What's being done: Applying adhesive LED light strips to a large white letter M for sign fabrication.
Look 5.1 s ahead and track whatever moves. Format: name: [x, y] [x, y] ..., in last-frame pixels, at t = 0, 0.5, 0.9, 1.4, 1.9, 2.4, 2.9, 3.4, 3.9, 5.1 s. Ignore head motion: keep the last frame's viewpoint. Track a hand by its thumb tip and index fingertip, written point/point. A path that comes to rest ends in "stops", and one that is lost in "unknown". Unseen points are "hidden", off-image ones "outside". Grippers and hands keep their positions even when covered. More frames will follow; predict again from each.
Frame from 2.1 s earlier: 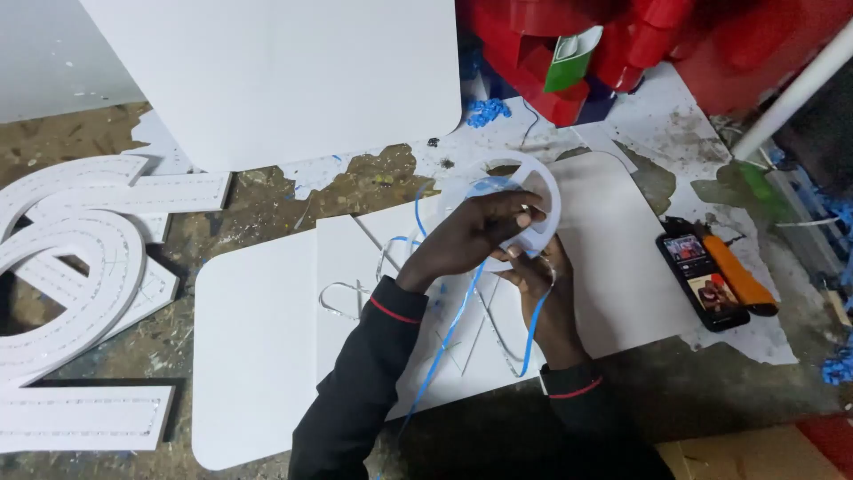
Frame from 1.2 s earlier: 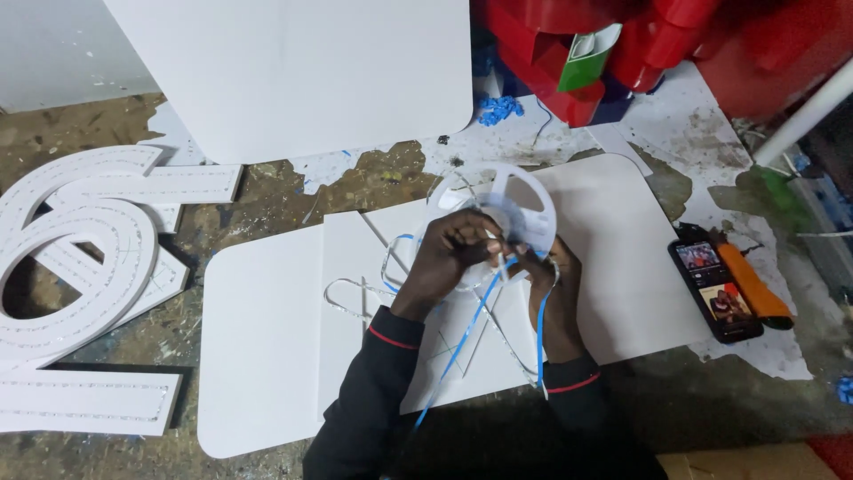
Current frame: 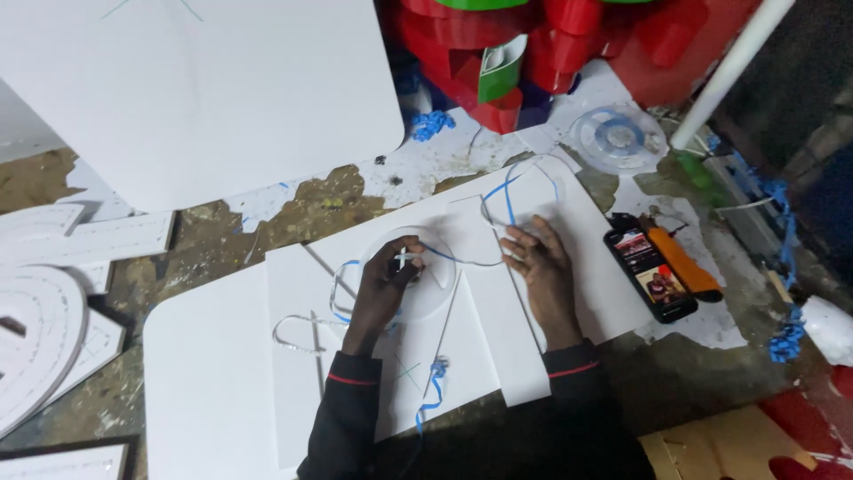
nearly empty white plastic reel: [418, 272] [418, 272] [418, 272] [418, 272] [407, 269] [427, 249] [431, 268] [468, 248] [482, 238] [181, 321]
white adhesive LED strip: [307, 320] [307, 320] [307, 320] [316, 315] [328, 292] [318, 290] [405, 273] [479, 274] [326, 255] [340, 297]
left hand: [423, 259]/[418, 239] [436, 334]/[448, 336] [375, 338]/[370, 310] [381, 323]/[383, 319] [354, 310]/[355, 309] [314, 293]/[318, 291] [443, 298]/[442, 275] [472, 298]/[487, 296] [311, 272]/[300, 262] [306, 313]/[296, 265]
right hand: [528, 243]/[535, 218] [432, 327]/[437, 329] [581, 190]/[644, 161] [427, 316]/[419, 297] [419, 325]/[417, 284] [456, 280]/[449, 266] [468, 277]/[456, 276] [500, 258]/[494, 255] [507, 238]/[508, 238] [463, 327]/[453, 334]

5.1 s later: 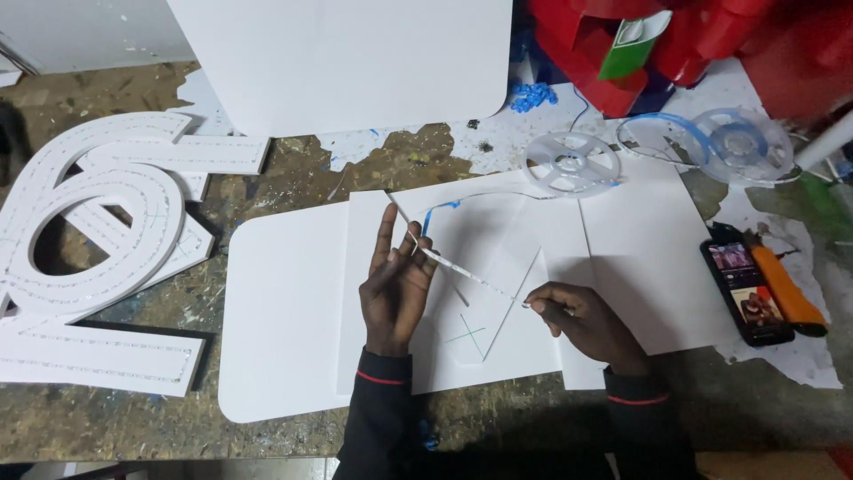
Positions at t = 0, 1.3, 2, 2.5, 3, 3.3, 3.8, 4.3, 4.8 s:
white adhesive LED strip: [429, 247] [457, 250] [465, 260] [462, 268] stops
left hand: [398, 254]/[392, 208] [527, 293]/[526, 277] [579, 299]/[571, 310] [593, 324]/[578, 320] [591, 327]/[579, 322] stops
right hand: [539, 303]/[526, 309] [553, 293]/[537, 269] [590, 341]/[586, 294] [593, 357]/[585, 343] [607, 367]/[593, 359] [599, 368]/[587, 359] [603, 366]/[587, 363] [600, 366]/[584, 367] [594, 372]/[584, 380]

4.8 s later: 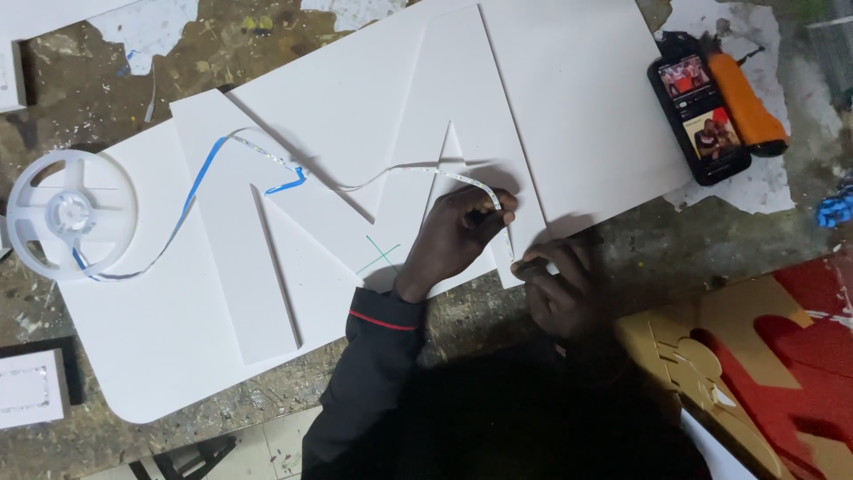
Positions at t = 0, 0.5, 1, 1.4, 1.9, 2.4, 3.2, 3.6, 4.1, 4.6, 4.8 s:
white adhesive LED strip: [344, 187] [353, 183] [379, 110] [379, 108] [375, 112] [376, 113] [379, 118] [382, 117] stops
left hand: [512, 218]/[509, 215] [505, 181]/[488, 192] [493, 127]/[471, 134] [497, 131]/[472, 133] [490, 132]/[469, 133] [492, 133]/[471, 137] [500, 133]/[474, 134] [498, 133]/[475, 134] [492, 133]/[474, 120] [491, 129]/[462, 98] [489, 132]/[447, 89]
right hand: [529, 270]/[518, 281] [532, 273]/[519, 280] [528, 271]/[515, 279] [526, 272]/[518, 279] [527, 271]/[518, 280] [527, 271]/[516, 278] [515, 201]/[489, 173] [529, 261]/[499, 227] [526, 287]/[504, 267] [523, 258]/[505, 240] [492, 254]/[494, 214]

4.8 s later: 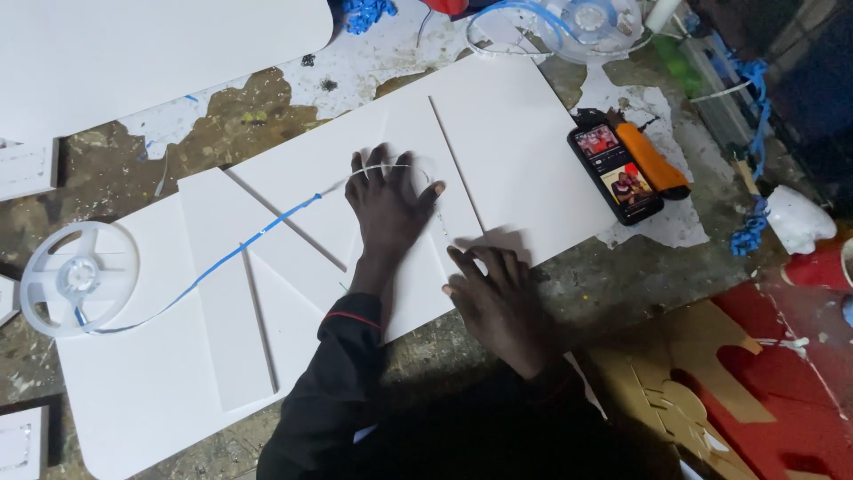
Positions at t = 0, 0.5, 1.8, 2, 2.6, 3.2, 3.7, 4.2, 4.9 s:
white adhesive LED strip: [353, 176] [391, 176] [399, 180] [397, 182] [390, 167] [415, 163] [415, 156] [419, 151] [422, 153]
left hand: [444, 188]/[409, 157] [465, 187]/[441, 160] [454, 175]/[447, 174] [455, 182]/[445, 185] [431, 173]/[439, 162] [428, 163]/[433, 154] [431, 150]/[437, 146] [440, 145]/[443, 142] [444, 147]/[440, 145]
right hand: [449, 288]/[447, 253] [480, 275]/[484, 240] [571, 194]/[557, 184] [515, 235]/[494, 228] [496, 217]/[476, 207] [486, 210]/[462, 184] [487, 209]/[464, 174] [480, 201]/[456, 170] [476, 196]/[454, 166]

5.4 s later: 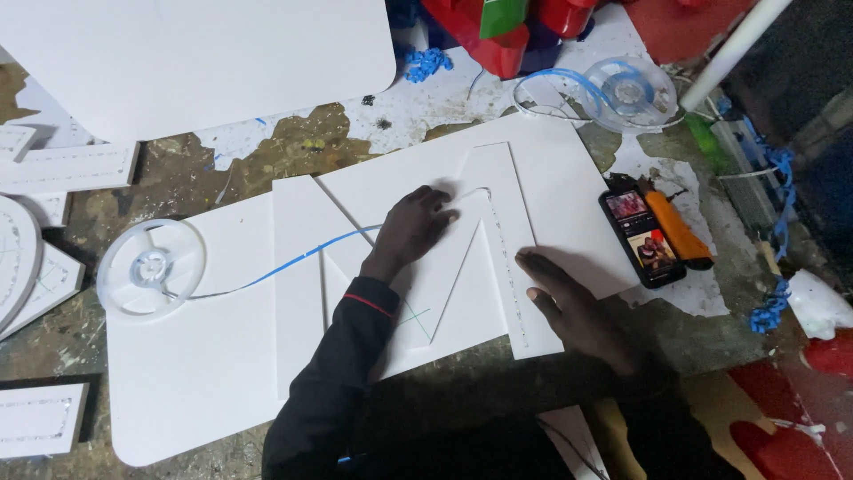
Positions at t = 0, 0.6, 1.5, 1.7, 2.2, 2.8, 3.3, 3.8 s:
left hand: [452, 214]/[450, 200] [463, 226]/[469, 199] [469, 228]/[473, 194] [470, 230]/[478, 204] [472, 225]/[475, 195] [478, 229]/[482, 200] stops
right hand: [529, 294]/[516, 264] [499, 225]/[487, 203] [498, 226]/[486, 199] [499, 225]/[486, 198] [500, 224]/[487, 198] [501, 223]/[486, 198] [498, 222]/[484, 195] [496, 217]/[479, 194]

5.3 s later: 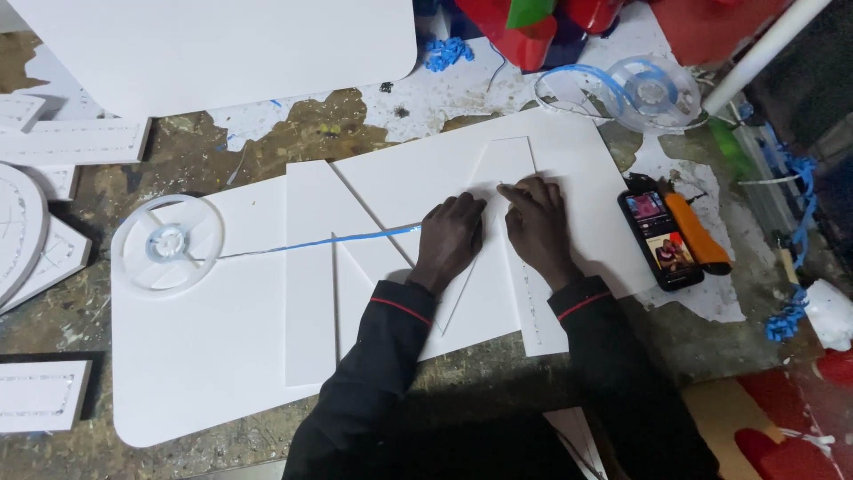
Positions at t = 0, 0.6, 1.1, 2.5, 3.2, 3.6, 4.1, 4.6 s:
white adhesive LED strip: [469, 213] [474, 217] [474, 221] [458, 269] [458, 271] [452, 272] [457, 251] [459, 260]
scrap of blue backing film: hidden hidden hidden hidden hidden hidden [230, 307] [170, 292]
left hand: [478, 219]/[484, 207] [482, 226]/[488, 214] [477, 231]/[482, 220] [451, 305]/[459, 280] [452, 305]/[459, 281] [435, 313]/[443, 284] [140, 348]/[152, 327] [446, 291]/[441, 273]
right hand: [515, 210]/[499, 191] [507, 189]/[498, 183] [512, 193]/[496, 191] [513, 197]/[495, 190] [490, 247]/[473, 241] [484, 277]/[465, 271] [496, 250]/[471, 243] [500, 247]/[471, 233]

